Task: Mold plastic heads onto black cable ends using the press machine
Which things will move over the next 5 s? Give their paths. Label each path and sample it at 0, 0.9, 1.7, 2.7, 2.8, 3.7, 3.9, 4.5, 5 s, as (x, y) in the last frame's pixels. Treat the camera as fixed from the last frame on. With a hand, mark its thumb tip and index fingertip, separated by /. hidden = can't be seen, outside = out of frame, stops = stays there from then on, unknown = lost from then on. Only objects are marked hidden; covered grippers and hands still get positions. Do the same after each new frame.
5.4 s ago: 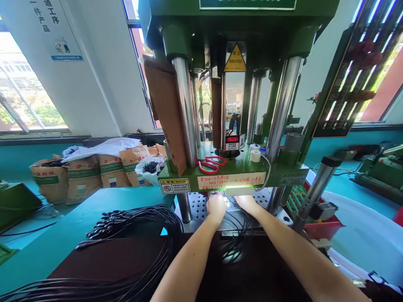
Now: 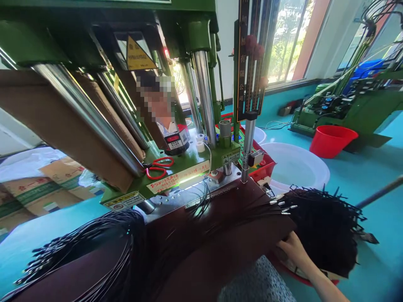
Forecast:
bunch of black cables with metal plugs: (239, 211) (239, 211) (226, 214) (237, 219) (237, 219) (263, 219) (278, 204) (272, 189) (276, 191)
right hand: (273, 236)/(273, 225) (280, 237)/(275, 226) (259, 216)/(244, 201) (257, 205)/(252, 209) (257, 206)/(252, 210) unknown

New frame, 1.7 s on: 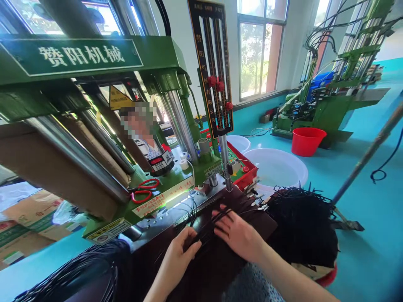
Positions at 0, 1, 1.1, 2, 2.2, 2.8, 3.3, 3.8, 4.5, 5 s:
bunch of black cables with metal plugs: (213, 225) (226, 229) (226, 228) (246, 223) (256, 206) (249, 193) (253, 194) (255, 196) (252, 213) (254, 248)
left hand: (201, 240)/(199, 243) (207, 243)/(208, 240) (205, 242)/(207, 239) (249, 233)/(251, 233) (259, 212)/(256, 216) (253, 195)/(250, 200) (255, 188)/(253, 197) (258, 189)/(257, 198) (259, 213)/(263, 220) (248, 225)/(256, 233)
right hand: (237, 219)/(225, 208) (239, 210)/(234, 215) (239, 211)/(234, 216) unknown

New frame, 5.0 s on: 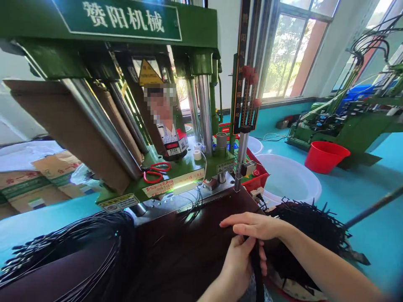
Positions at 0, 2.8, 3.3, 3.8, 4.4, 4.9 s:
bunch of black cables with metal plugs: (255, 256) (237, 254) (235, 255) (234, 255) (232, 255) (230, 254)
metal plug-holder bar: hidden (239, 215) (233, 216) (235, 215) (230, 217) (233, 215)
left hand: (255, 232)/(262, 242) (238, 220)/(233, 229) (235, 221)/(232, 229) unknown
right hand: (234, 231)/(221, 226) (251, 227)/(243, 216) (247, 231)/(240, 218) (249, 228)/(241, 218) (247, 233)/(238, 221) (248, 228)/(240, 220)

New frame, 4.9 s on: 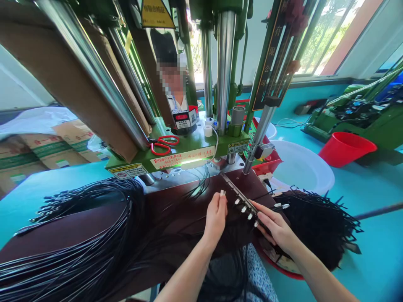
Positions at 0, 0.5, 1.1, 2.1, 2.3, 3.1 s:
bunch of black cables with metal plugs: (234, 231) (234, 232) (236, 233) (229, 216) (224, 206) (223, 205)
metal plug-holder bar: (241, 196) (237, 201) (236, 202) (223, 190) (209, 186) (212, 185)
left hand: (224, 194)/(225, 203) (230, 199)/(229, 205) (223, 197)/(224, 211) (197, 210)/(199, 213) (181, 199)/(183, 201) (187, 190)/(188, 193)
right hand: (257, 211)/(247, 202) (253, 216)/(243, 204) (253, 216)/(243, 205) (238, 191)/(236, 191) (230, 182)/(226, 183) (232, 175)/(228, 177)

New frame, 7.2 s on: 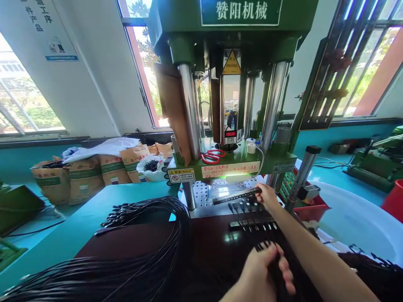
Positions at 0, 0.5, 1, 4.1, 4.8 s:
bunch of black cables: (272, 258) (116, 203) (146, 212) hidden hidden
bunch of black cables with metal plugs: (257, 235) (257, 235) (257, 235) (237, 208) (238, 210)
metal plug-holder bar: (237, 196) (246, 207) (245, 211) (236, 211) (236, 211)
left hand: (273, 242)/(279, 250) (110, 194)/(109, 195) unknown
right hand: (256, 182)/(255, 187) (266, 197)/(265, 199) (272, 210)/(264, 207) (240, 184)/(237, 183) (236, 186)/(234, 185)

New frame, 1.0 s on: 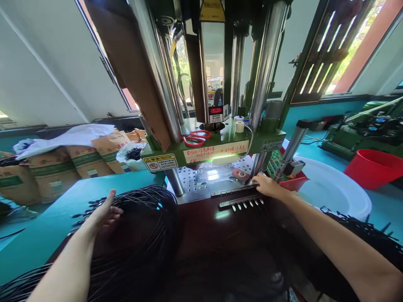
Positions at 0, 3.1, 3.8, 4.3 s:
bunch of black cables with metal plugs: (253, 216) (227, 189) (227, 191) (227, 193)
metal plug-holder bar: (235, 190) (226, 192) stops
right hand: (260, 187)/(253, 185) (229, 165)/(226, 164) (225, 168)/(223, 167) (223, 166)/(223, 166)

